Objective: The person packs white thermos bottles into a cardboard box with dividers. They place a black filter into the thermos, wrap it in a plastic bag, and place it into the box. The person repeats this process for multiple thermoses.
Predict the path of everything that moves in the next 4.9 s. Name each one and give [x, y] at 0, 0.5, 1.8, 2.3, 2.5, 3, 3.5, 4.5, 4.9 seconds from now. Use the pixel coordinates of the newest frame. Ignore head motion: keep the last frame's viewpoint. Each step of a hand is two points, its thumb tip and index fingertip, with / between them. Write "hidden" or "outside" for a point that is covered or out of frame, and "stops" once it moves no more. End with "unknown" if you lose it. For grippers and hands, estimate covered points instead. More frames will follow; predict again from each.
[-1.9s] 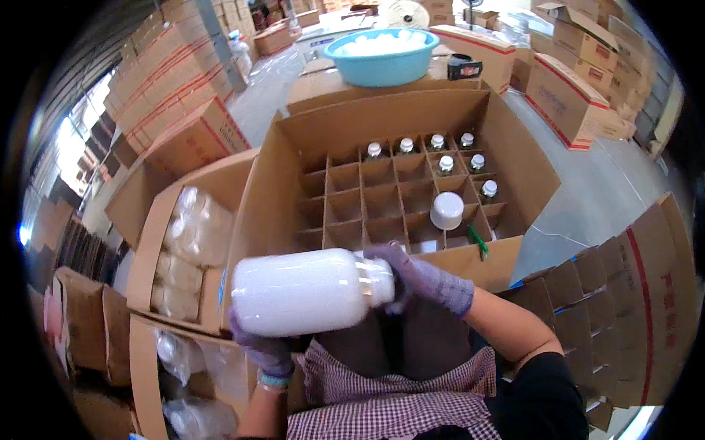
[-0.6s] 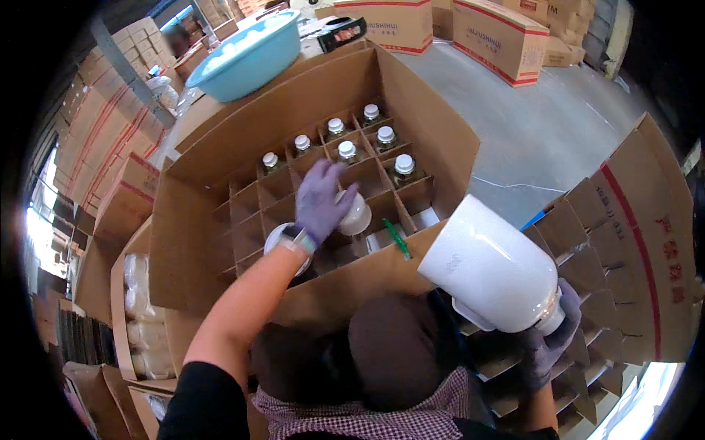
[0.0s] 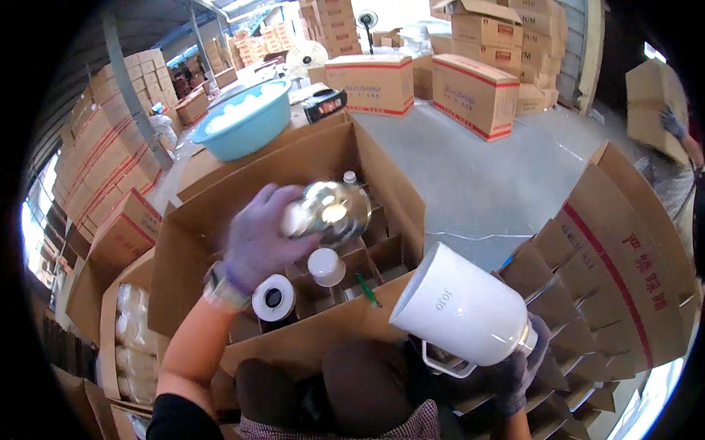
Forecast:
white thermos body with handle: [465, 310] outside outside outside outside [201, 416] [186, 418] [252, 433] [246, 421]
white thermos cap: [326, 266] [326, 266] [326, 266] [326, 266] [326, 266] [332, 270] [289, 380] [286, 436] outside
white thermos base with black plug: [273, 298] [273, 298] [273, 298] [273, 298] [273, 298] [273, 298] [273, 298] [275, 295] [264, 281]
silver glass thermos liner: [328, 212] outside outside outside outside [263, 398] [269, 399] [283, 401] hidden
left hand: [315, 238]/[302, 195] outside/[246, 407] outside/[229, 412] outside/[214, 418] outside/[206, 405] [192, 432]/[199, 411] [193, 427]/[196, 400] [288, 421]/[284, 407] [260, 368]/[248, 342]
right hand: [518, 351]/[529, 319] [337, 381]/[324, 355] outside outside outside [327, 274]/[321, 251] [294, 402]/[290, 349] [285, 323]/[275, 295] [267, 276]/[269, 275]

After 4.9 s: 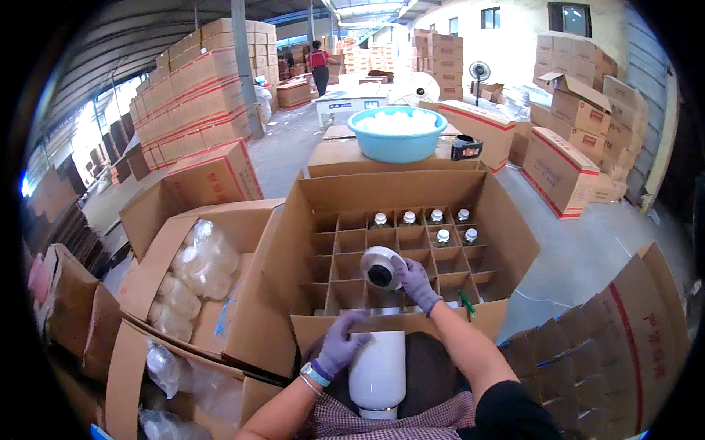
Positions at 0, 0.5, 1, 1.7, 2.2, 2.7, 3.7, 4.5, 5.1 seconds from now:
white thermos body with handle: [378, 372] [378, 372] [378, 372] [382, 376] [379, 377] [381, 373] [388, 428] [396, 385] [401, 418]
white thermos base with black plug: [382, 269] [362, 290] [394, 289] [388, 331] [376, 336] [381, 335] hidden [405, 359] [411, 411]
green-handled pronged tool: [467, 305] [467, 305] [467, 305] [467, 305] [467, 305] [467, 305] [467, 305] [467, 296] [478, 412]
left hand: [368, 339]/[360, 315] [353, 308]/[364, 286] [394, 334]/[395, 291] [380, 342]/[389, 323] [361, 341]/[379, 336] [354, 341]/[354, 333] [388, 415]/[394, 368] [379, 407]/[368, 370] [362, 401]/[388, 387]
right hand: [392, 265]/[387, 266] [367, 311]/[373, 266] [391, 293]/[386, 274] [412, 333]/[402, 320] [405, 333]/[392, 335] [424, 335]/[405, 328] [425, 430]/[393, 395] [449, 296]/[456, 290] [460, 406]/[446, 402]

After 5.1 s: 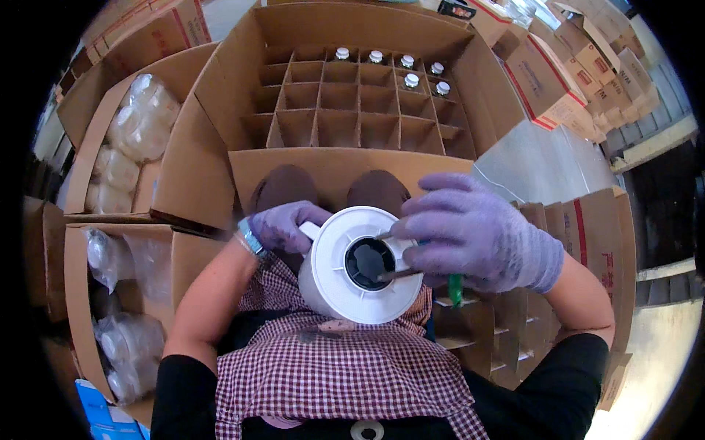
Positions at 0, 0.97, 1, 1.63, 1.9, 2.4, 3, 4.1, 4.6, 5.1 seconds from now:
white thermos body with handle: [352, 275] [333, 231] [326, 228] [326, 228] [326, 228] [326, 228] [328, 222] [537, 392] hidden hidden
white thermos base with black plug: [367, 264] hidden hidden hidden hidden hidden [336, 171] hidden hidden hidden
green-handled pronged tool: [453, 275] [468, 155] [465, 160] [432, 154] stops
clear plastic bag: [108, 258] [108, 258] [108, 258] [55, 213] [146, 37] [263, 35] [305, 198] [534, 391] hidden hidden
left hand: [306, 250]/[337, 235] [304, 241]/[276, 194] [275, 231]/[238, 183] [37, 207]/[48, 207] unknown
right hand: [432, 263]/[417, 253] [445, 142]/[448, 131] [449, 152]/[454, 144] [409, 111]/[409, 91] [237, 221]/[244, 93] [312, 95]/[321, 80] [367, 257]/[364, 245] [530, 409]/[543, 413] [529, 337]/[539, 337] [501, 197]/[504, 186]

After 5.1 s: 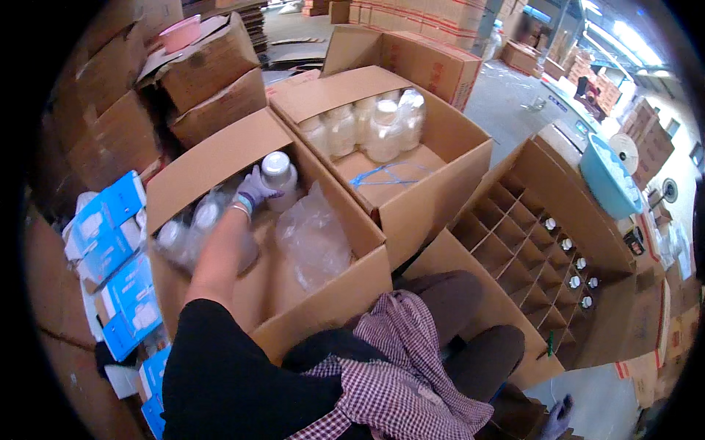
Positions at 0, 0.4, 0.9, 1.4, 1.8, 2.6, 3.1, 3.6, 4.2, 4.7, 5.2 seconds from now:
white thermos body with handle: [280, 185] [297, 172] [469, 326] [473, 267] [498, 256] [543, 325] [560, 377] [568, 383] [462, 359] [528, 354] [582, 404]
white thermos cap: [275, 166] [292, 142] [504, 372] [543, 293] [555, 301] stops
white thermos base with black plug: hidden hidden [440, 287] [439, 240] [436, 202] [518, 245] [519, 280] stops
silver glass thermos liner: [574, 283] [574, 283] [574, 283] [574, 283] [574, 283] [574, 283] [574, 283] [603, 276] [411, 339] [467, 367] [547, 397]
left hand: [279, 190]/[257, 165] [313, 160]/[286, 136] [433, 341]/[450, 270] [432, 231]/[436, 229] [423, 216]/[427, 201] [512, 250]/[514, 241] [573, 284]/[577, 267] [587, 274]/[607, 255] [399, 335]/[407, 308] unknown
right hand: [559, 403]/[566, 396] [527, 339]/[536, 317] [501, 370]/[508, 352] [531, 315]/[557, 291] [529, 287]/[526, 276] [539, 383]/[568, 369] [550, 417]/[567, 420] [572, 431]/[575, 423] [519, 361]/[517, 351] [519, 386]/[550, 364] [497, 397]/[564, 364]

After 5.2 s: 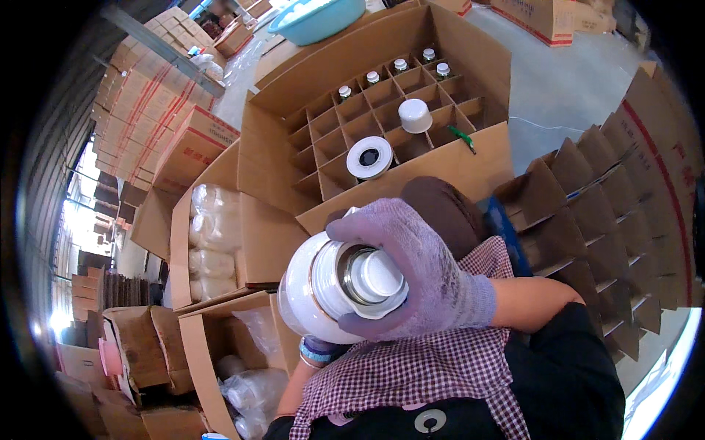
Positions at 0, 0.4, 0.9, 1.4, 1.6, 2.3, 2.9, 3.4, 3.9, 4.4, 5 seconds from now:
white thermos body with handle: [328, 288] [327, 304] [316, 320] [302, 211] [286, 217] [298, 231] [352, 240] [352, 240] [352, 240] [352, 240] [358, 234]
white thermos cap: [414, 115] [414, 115] [414, 115] [414, 115] [406, 117] [386, 224] hidden hidden hidden hidden hidden
white thermos base with black plug: [369, 157] [369, 157] [369, 157] [369, 157] [369, 157] [369, 157] [357, 154] [297, 168] [332, 164] [320, 172] [366, 202]
silver glass thermos liner: [373, 275] [357, 302] [334, 336] [329, 175] [311, 180] [324, 194] [341, 211] [341, 211] [341, 211] [341, 211] hidden
right hand: [350, 324]/[335, 237] [344, 350]/[316, 274] [339, 380]/[287, 333] [323, 179]/[319, 149] [398, 124]/[387, 100] [375, 206]/[371, 205] [351, 151]/[350, 136] [318, 186]/[294, 144] [343, 187]/[329, 152] [368, 152]/[363, 147] [386, 202]/[374, 201]

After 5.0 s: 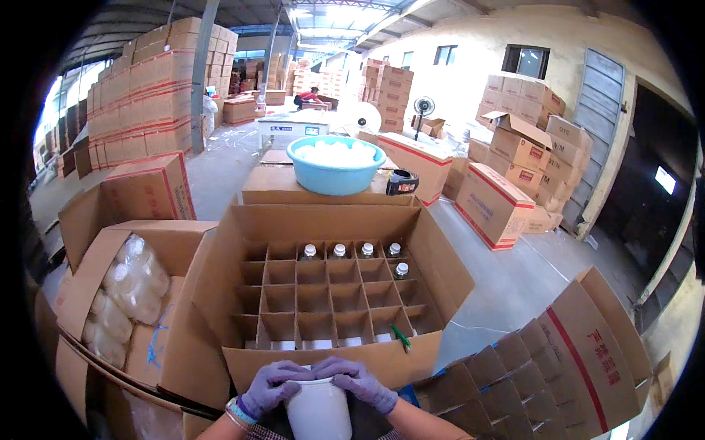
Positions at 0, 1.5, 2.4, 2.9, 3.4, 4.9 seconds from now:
white thermos body with handle: [318, 410] [327, 411] outside [332, 421] outside [327, 423]
white thermos base with black plug: [314, 376] [311, 375] outside [334, 383] [340, 425] [334, 379]
green-handled pronged tool: [401, 337] [401, 337] [401, 337] [405, 329] [406, 395] [385, 327]
left hand: [300, 389]/[310, 379] [349, 412]/[341, 384] [310, 407]/[314, 388] [310, 427]/[300, 401] [306, 425]/[316, 412] [314, 426]/[305, 404]
right hand: [333, 382]/[318, 376] [331, 370]/[316, 377] outside [393, 321]/[404, 316] [389, 401]/[379, 396] [371, 326]/[376, 326]

